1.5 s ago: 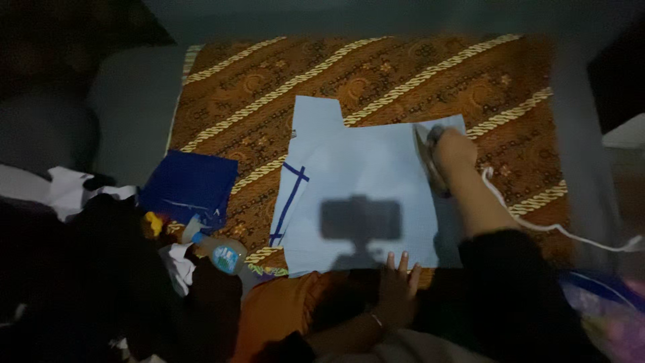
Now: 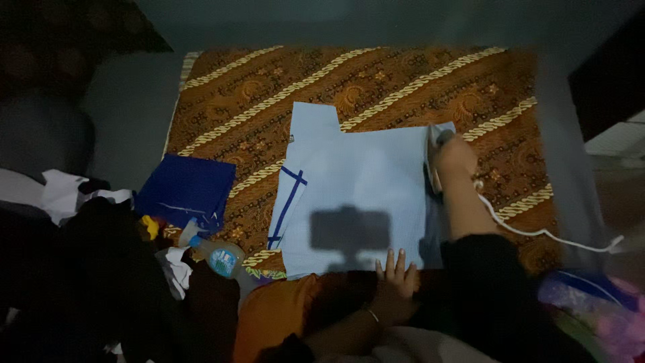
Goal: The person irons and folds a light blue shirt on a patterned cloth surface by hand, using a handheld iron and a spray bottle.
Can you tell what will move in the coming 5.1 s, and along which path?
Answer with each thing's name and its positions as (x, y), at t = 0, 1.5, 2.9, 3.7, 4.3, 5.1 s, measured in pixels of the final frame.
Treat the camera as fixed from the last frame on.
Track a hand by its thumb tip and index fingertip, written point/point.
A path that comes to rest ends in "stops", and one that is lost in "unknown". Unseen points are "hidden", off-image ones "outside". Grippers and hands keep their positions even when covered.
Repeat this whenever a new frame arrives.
grey electric iron with white cord: (437, 156) (331, 193) (318, 177) (298, 158) (330, 199) (324, 210)
left hand: (421, 284)/(412, 263) (271, 221)/(265, 219) (319, 229)/(287, 201) (318, 230)/(282, 200) (319, 239)/(284, 203) (302, 215)/(281, 202)
right hand: (436, 143)/(450, 143) (311, 194)/(330, 187) (306, 181)/(323, 165) (289, 161)/(304, 150) (324, 197)/(336, 188) (316, 209)/(329, 205)

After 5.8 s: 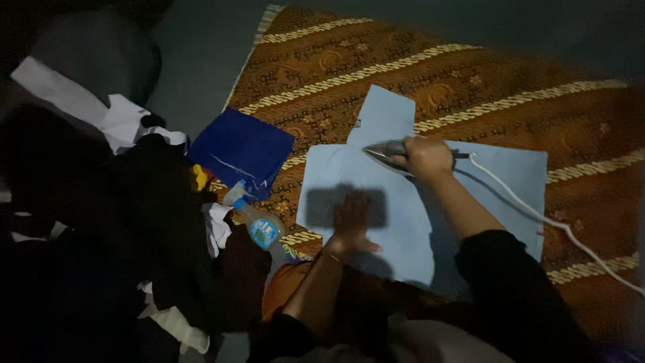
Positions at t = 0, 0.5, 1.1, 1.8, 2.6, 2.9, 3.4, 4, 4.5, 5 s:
grey electric iron with white cord: (405, 158) (445, 209) (461, 211) (506, 221) (505, 281) (480, 257) (356, 174) (357, 241) (395, 253) (418, 260)
light blue shirt with navy trim: (428, 204) (427, 199) (424, 203) (428, 207) (437, 222) (434, 214) (432, 199) (423, 214) (433, 211) (428, 206)
left hand: (382, 249)/(366, 196) (378, 249)/(363, 191) (379, 249)/(365, 196) (358, 211)/(342, 187) (368, 233)/(369, 222) (337, 224)/(327, 218) (334, 227)/(326, 221) (307, 208)/(298, 203) (327, 257)/(326, 253) (321, 257)/(316, 248)
right hand: (392, 160)/(410, 149) (430, 209)/(452, 201) (448, 206)/(471, 203) (500, 215)/(523, 221) (496, 275)/(524, 282) (478, 249)/(514, 250) (350, 167)/(364, 166) (347, 245)/(350, 234) (404, 254)/(399, 245) (399, 261)/(414, 247)

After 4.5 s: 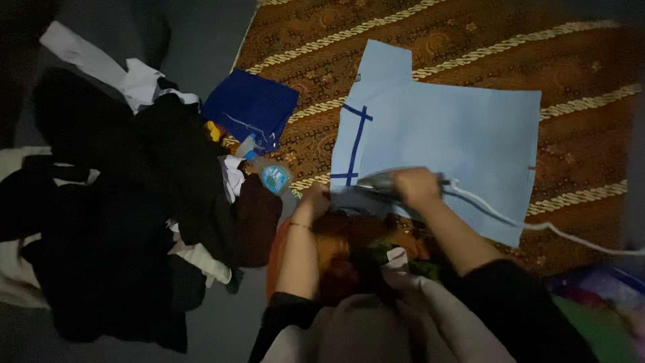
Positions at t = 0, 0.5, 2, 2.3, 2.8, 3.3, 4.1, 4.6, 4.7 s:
grey electric iron with white cord: (395, 187) (416, 187) (512, 217) (593, 207) (601, 208) stops
light blue shirt with navy trim: (431, 149) (426, 145) (430, 151) (433, 150) (436, 146) (431, 130) (429, 120) (445, 119) (445, 118)
left hand: (333, 202)/(331, 200) (327, 204)/(322, 195) (337, 202)/(333, 200) (340, 206)/(330, 201) (344, 198)/(344, 190) (342, 119)/(332, 118) (350, 98)/(349, 100) (360, 95)/(355, 97) (358, 95)/(353, 99)
right hand: (404, 187)/(399, 181) (399, 191)/(413, 179) (496, 221)/(515, 217) (583, 201)/(613, 201) (509, 231)/(504, 219) (523, 150)/(540, 152) (535, 136)/(546, 127) (350, 133)/(355, 112) (360, 133)/(366, 116)

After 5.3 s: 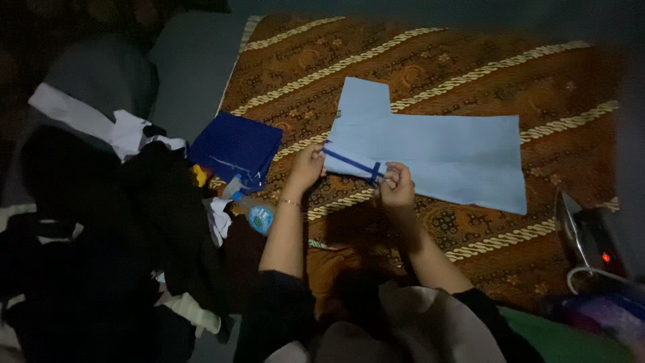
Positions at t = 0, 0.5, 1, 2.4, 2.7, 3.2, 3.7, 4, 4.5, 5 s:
left hand: (325, 155)/(324, 151) (325, 189)/(313, 188) (332, 183)/(324, 180) (387, 222)/(387, 194) (389, 224)/(387, 194) (327, 199)/(321, 198) (322, 199)/(313, 201) (334, 191)/(332, 178) (343, 194)/(331, 173) (272, 209)/(243, 206)
right hand: (380, 177)/(386, 163) (485, 174)/(481, 154) (501, 177)/(517, 163) (504, 213)/(507, 194) (421, 227)/(413, 206) (370, 221)/(370, 213) (353, 203)/(353, 201) (371, 211)/(369, 200) (458, 218)/(481, 206) (388, 233)/(393, 223)

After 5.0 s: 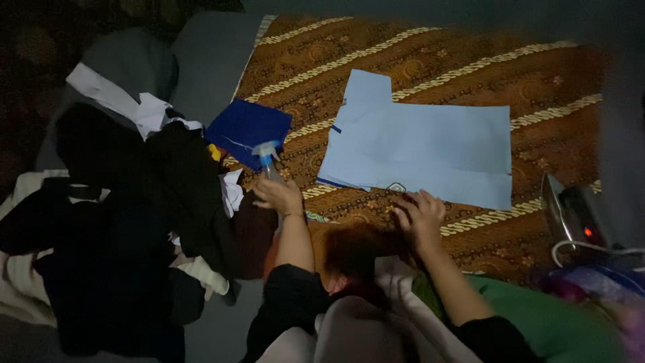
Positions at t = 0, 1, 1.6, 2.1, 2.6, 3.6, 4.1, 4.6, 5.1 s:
grey electric iron with white cord: (570, 215) (570, 215) (570, 215) (570, 215) (570, 215) (570, 215) (570, 215) (588, 192) (412, 183)
clear spray bottle with blue label: (269, 171) (453, 328) (465, 226) (429, 204) (440, 208) (546, 229) (406, 229) (275, 183) (275, 183)
left hand: (288, 181)/(262, 174) (421, 240)/(424, 232) (442, 267)/(452, 278) (443, 263)/(451, 270) (442, 265)/(451, 267) (447, 254)/(462, 259) (407, 224)/(407, 213) (333, 178)/(303, 167) (336, 171)/(329, 168)
right hand: (396, 210)/(402, 201) (443, 328)/(427, 300) (444, 179)/(439, 185) (407, 194)/(417, 193) (416, 196)/(422, 189) (523, 212)/(531, 210) (505, 203)/(518, 186) (597, 190)/(625, 203) (397, 181)/(418, 174)

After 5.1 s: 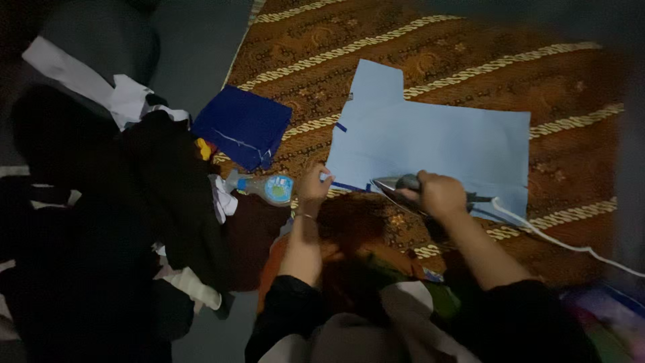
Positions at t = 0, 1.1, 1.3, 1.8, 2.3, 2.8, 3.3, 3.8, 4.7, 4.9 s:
grey electric iron with white cord: (415, 194) (354, 162) (372, 164) (367, 147) (375, 143) (382, 183) (468, 208) (426, 188) (465, 190) (413, 179)
right hand: (400, 192)/(422, 184) (338, 162)/(352, 153) (362, 166)/(379, 157) (358, 147)/(372, 137) (362, 136)/(381, 127) (375, 176)/(379, 171) (454, 206)/(469, 198) (408, 187)/(421, 179) (449, 195)/(468, 181) (397, 185)/(413, 172)

